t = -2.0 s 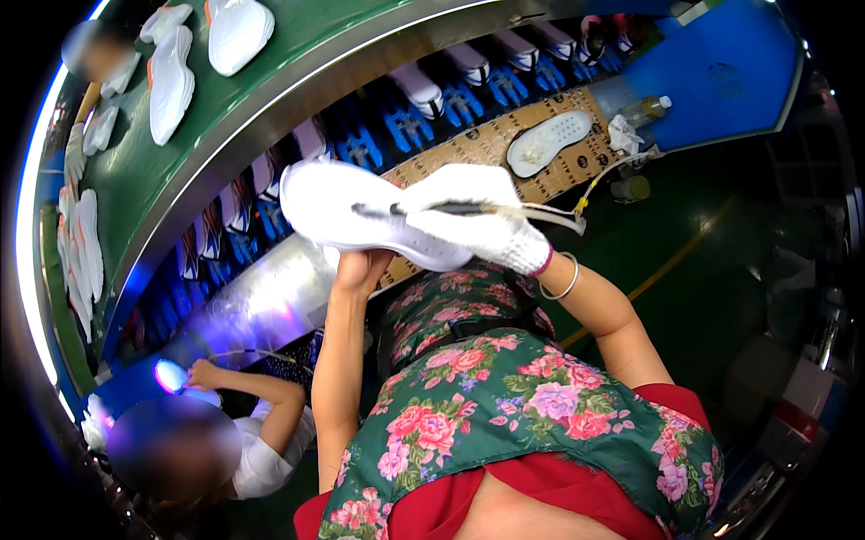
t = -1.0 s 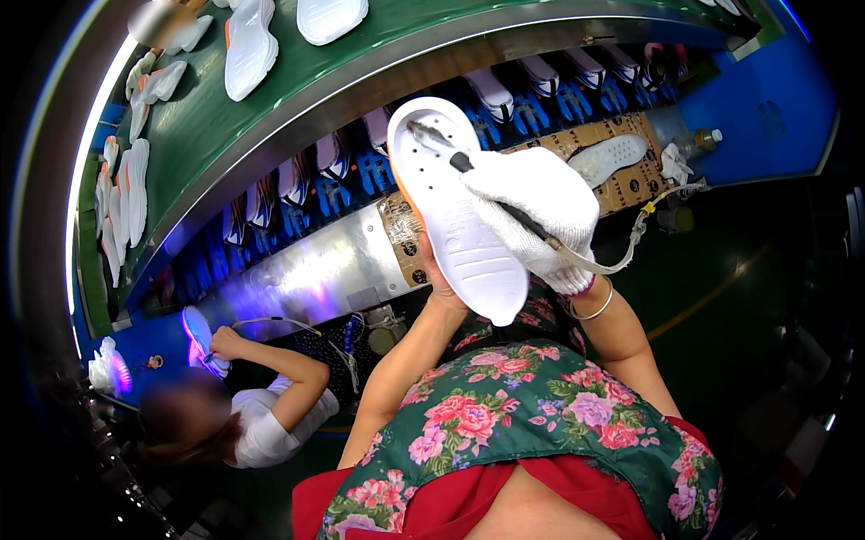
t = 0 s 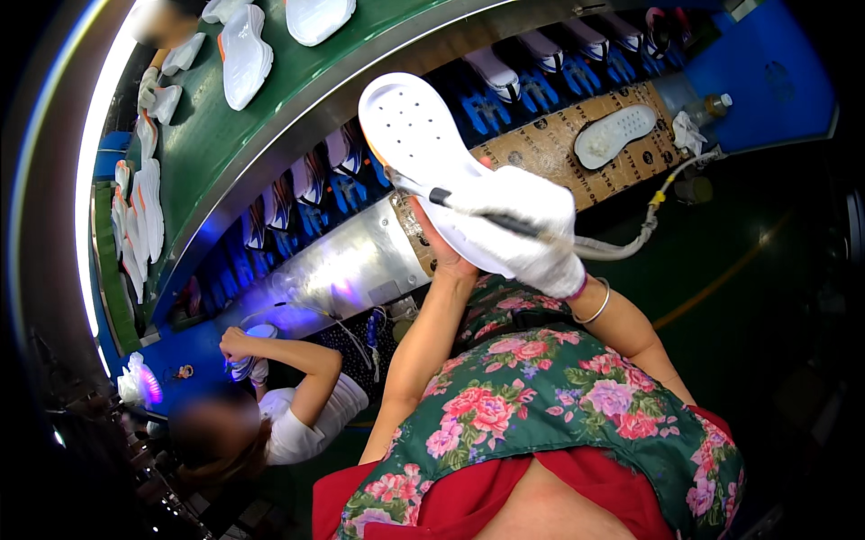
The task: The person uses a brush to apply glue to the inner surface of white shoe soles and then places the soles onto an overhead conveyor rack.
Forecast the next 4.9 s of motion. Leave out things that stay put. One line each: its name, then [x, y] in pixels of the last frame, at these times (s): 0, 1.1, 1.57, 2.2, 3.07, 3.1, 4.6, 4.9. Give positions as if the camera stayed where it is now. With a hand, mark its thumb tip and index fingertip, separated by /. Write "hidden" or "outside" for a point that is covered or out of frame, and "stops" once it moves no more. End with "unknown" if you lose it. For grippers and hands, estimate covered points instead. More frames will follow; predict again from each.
glue brush with feed tube: [480, 212] [477, 237] [459, 276] [465, 268] [453, 278] [453, 279] [480, 221] [480, 226]
white shoe sole with orange trim: [441, 175] [385, 158] [394, 146] [419, 145] [401, 145] [396, 146] [193, 145] [193, 145]
left hand: [401, 193]/[459, 149] [347, 192]/[421, 135] [329, 190]/[420, 128] [323, 180]/[435, 145] [328, 168]/[424, 125] [329, 169]/[423, 127] [203, 192]/[227, 160] [224, 134]/[182, 147]
right hand: [469, 220]/[462, 198] [460, 247]/[455, 232] [453, 281]/[442, 271] [459, 276]/[451, 268] [447, 282]/[438, 267] [447, 293]/[436, 278] [474, 222]/[469, 210] [475, 227]/[471, 214]

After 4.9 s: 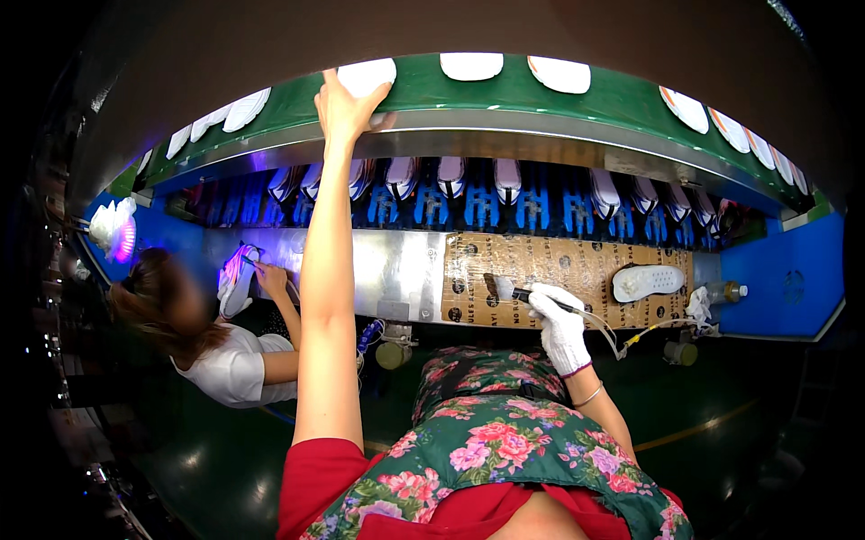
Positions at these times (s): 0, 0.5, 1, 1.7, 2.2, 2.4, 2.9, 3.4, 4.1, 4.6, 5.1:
glue brush with feed tube: [538, 300] [544, 299] [548, 282] [554, 283] [555, 273] [580, 252] [561, 258] [507, 304] [494, 333] [510, 315] [491, 341]
white shoe sole with orange trim: [246, 109] [239, 110] [271, 166] [496, 309] [513, 277] [529, 278] [521, 280] [487, 259] [466, 232] [471, 221] [498, 231]
left hand: [389, 84]/[337, 61] [272, 90]/[242, 90] [217, 218]/[209, 218] [468, 278]/[532, 299] [455, 251]/[538, 254] [472, 256]/[556, 266] [478, 262]/[539, 263] [426, 245]/[499, 237] [403, 222]/[497, 236] [398, 204]/[496, 205] [437, 179]/[523, 211]
right hand: [535, 298]/[535, 286] [544, 297]/[544, 286] [549, 280]/[549, 268] [549, 296]/[550, 276] [546, 278]/[550, 262] [570, 251]/[576, 237] [554, 264]/[558, 252] [504, 313]/[500, 297] [493, 339]/[484, 326] [499, 322]/[496, 310] [484, 353]/[472, 342]

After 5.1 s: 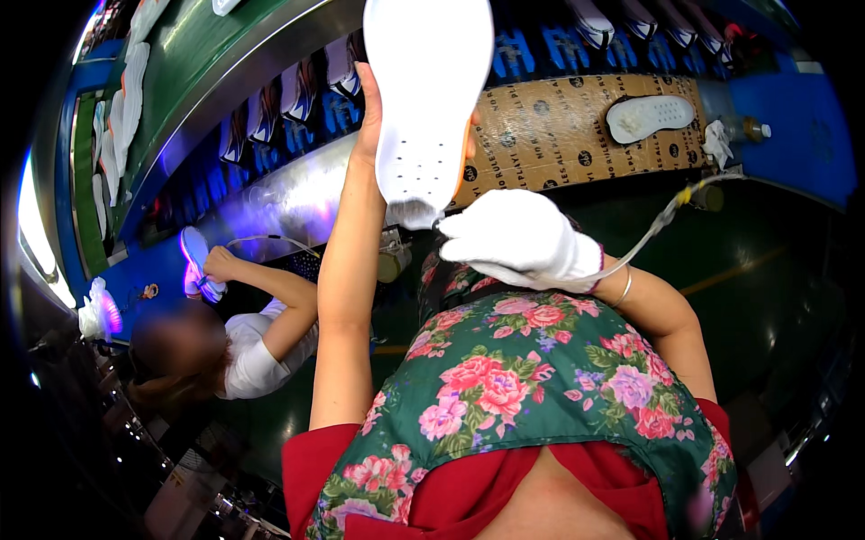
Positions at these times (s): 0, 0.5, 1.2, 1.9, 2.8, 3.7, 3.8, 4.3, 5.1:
glue brush with feed tube: [476, 239] [489, 220] [521, 181] [526, 143] [498, 147] [485, 181] [480, 181] [462, 223] [455, 232]
white shoe sole with orange trim: [426, 101] [475, 111] [441, 161] [467, 148] [461, 129] [422, 108] [415, 100] [390, 95] [406, 96]
left hand: [342, 70]/[467, 63] [447, 61]/[475, 87] [408, 141]/[456, 129] [412, 169]/[480, 131] [411, 141]/[489, 105] [373, 127]/[454, 79] [369, 122]/[453, 79] [335, 128]/[441, 71] [308, 106]/[447, 76]
right hand: [472, 255]/[451, 249] [479, 231]/[468, 223] [512, 190]/[502, 174] [516, 156]/[509, 126] [488, 162]/[486, 129] [469, 196]/[459, 166] [467, 197]/[458, 167] [456, 237]/[442, 218] [451, 236]/[438, 229]

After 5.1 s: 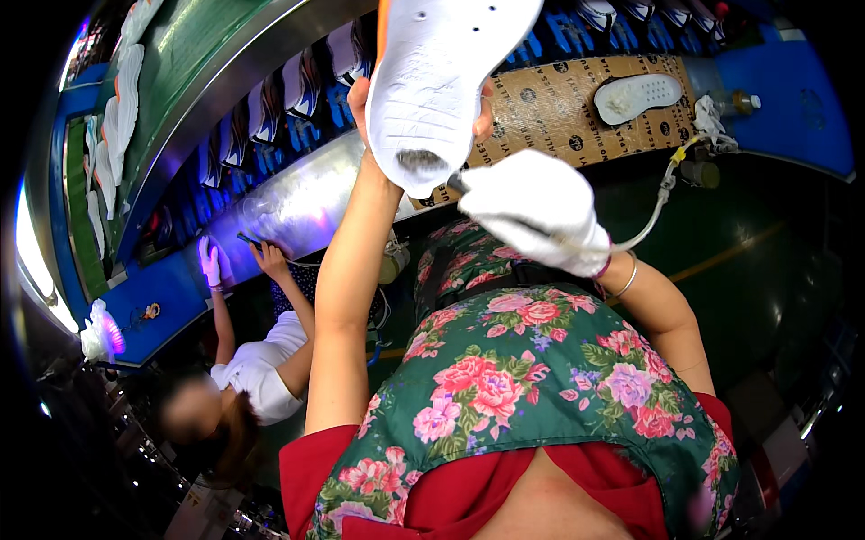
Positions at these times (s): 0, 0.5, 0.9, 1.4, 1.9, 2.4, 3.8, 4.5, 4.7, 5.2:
glue brush with feed tube: [489, 205] [483, 215] [483, 220] [547, 78] [543, 139] [499, 150] [518, 117] [487, 165] [471, 160] [482, 131]
white shoe sole with orange trim: [435, 74] [459, 70] [449, 66] [455, 110] [298, 165] [191, 24] stops
white shoe sole with orange trim: hidden hidden hidden [113, 121] [113, 121] [113, 121] [239, 200] [433, 202] [416, 174] [465, 162]
left hand: [332, 87]/[472, 57] [357, 55]/[475, 38] [352, 62]/[475, 49] [397, 108]/[470, 86] [261, 235]/[337, 121] [175, 90]/[224, 41] [186, 276]/[175, 263] [394, 179]/[489, 175] [368, 165]/[461, 134] [414, 152]/[500, 137]
right hand: [484, 211]/[474, 203] [481, 237]/[459, 232] [477, 231]/[470, 216] [535, 82]/[530, 60] [545, 152]/[542, 135] [497, 154]/[494, 138] [524, 121]/[521, 102] [485, 184]/[480, 163] [461, 172]/[457, 149] [477, 134]/[462, 115]

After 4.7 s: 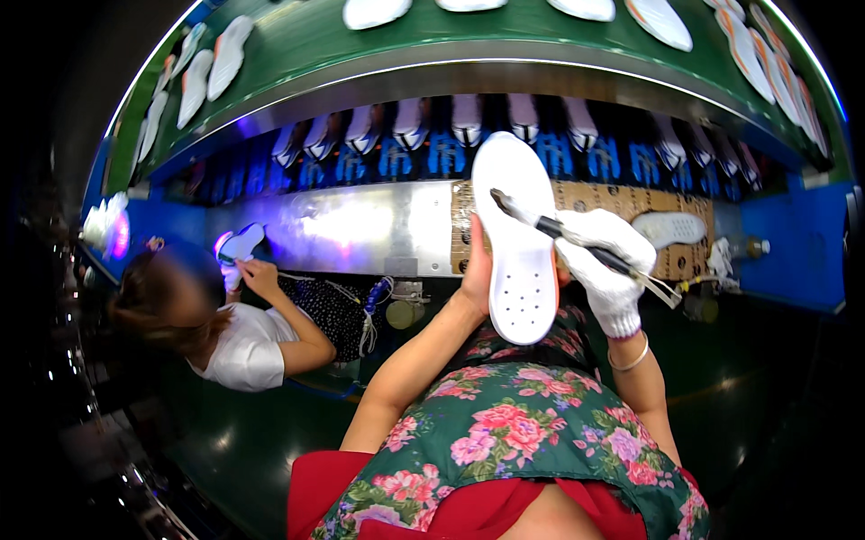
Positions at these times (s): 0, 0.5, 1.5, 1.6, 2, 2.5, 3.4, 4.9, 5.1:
glue brush with feed tube: [574, 242] [591, 223] [541, 256] [520, 277] [513, 301] [513, 303] [519, 300] [570, 247] [585, 220]
white shoe sole with orange trim: [518, 238] [562, 242] [494, 207] [491, 200] [470, 183] [475, 170] [528, 200] [508, 213] [529, 217]
left hand: [459, 215]/[551, 220] [512, 220]/[574, 234] [436, 190]/[510, 186] [430, 185]/[526, 194] [403, 171]/[514, 186] [400, 148]/[511, 157] [495, 145]/[534, 173] [447, 210]/[511, 196] [481, 225]/[533, 212]
right hand: [562, 247]/[568, 230] [584, 224]/[585, 206] [534, 265]/[532, 251] [514, 288]/[509, 275] [508, 309]/[502, 295] [499, 313]/[490, 301] [508, 305]/[502, 294] [558, 252]/[562, 233] [571, 233]/[575, 205]

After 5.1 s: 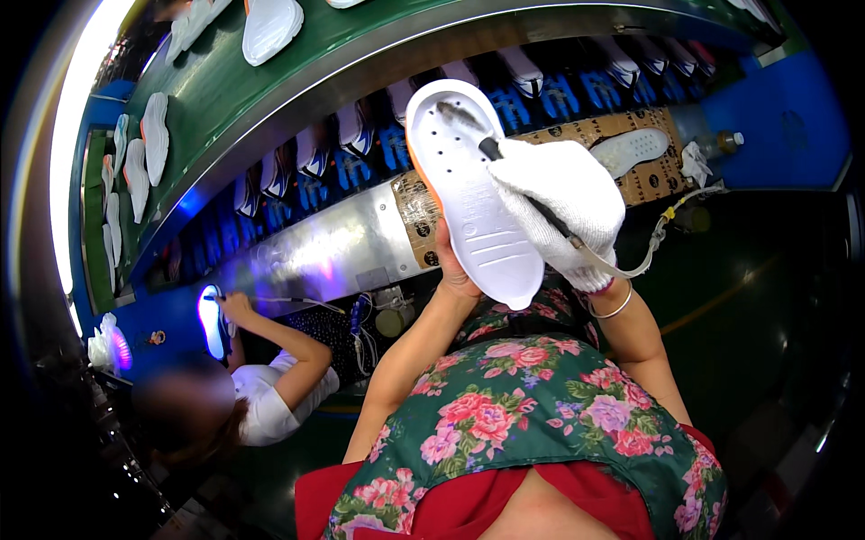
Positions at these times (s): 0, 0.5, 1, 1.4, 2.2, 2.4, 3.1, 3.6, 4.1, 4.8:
glue brush with feed tube: [520, 182] [517, 190] [485, 218] [495, 217] [467, 269] [481, 247] [469, 271] [456, 281] [455, 265] [460, 230]
white shoe sole with orange trim: [472, 194] [478, 192] [458, 181] [436, 173] [394, 154] [398, 151] [441, 157] [429, 152] [411, 150] [401, 203]
left hand: [430, 217]/[483, 182] [448, 207]/[495, 181] [424, 198]/[483, 170] [386, 194]/[452, 147] [342, 182]/[432, 132] [338, 185]/[442, 143] [336, 161]/[452, 145] [331, 156]/[456, 143] [328, 158]/[421, 128] [345, 221]/[403, 183]
right hand: [512, 201]/[502, 172] [503, 208]/[501, 177] [481, 219]/[473, 193] [480, 232]/[473, 212] [459, 277]/[447, 264] [462, 269]/[454, 257] [459, 287]/[445, 278] [446, 299]/[435, 290] [438, 285]/[430, 271] [448, 226]/[437, 215]

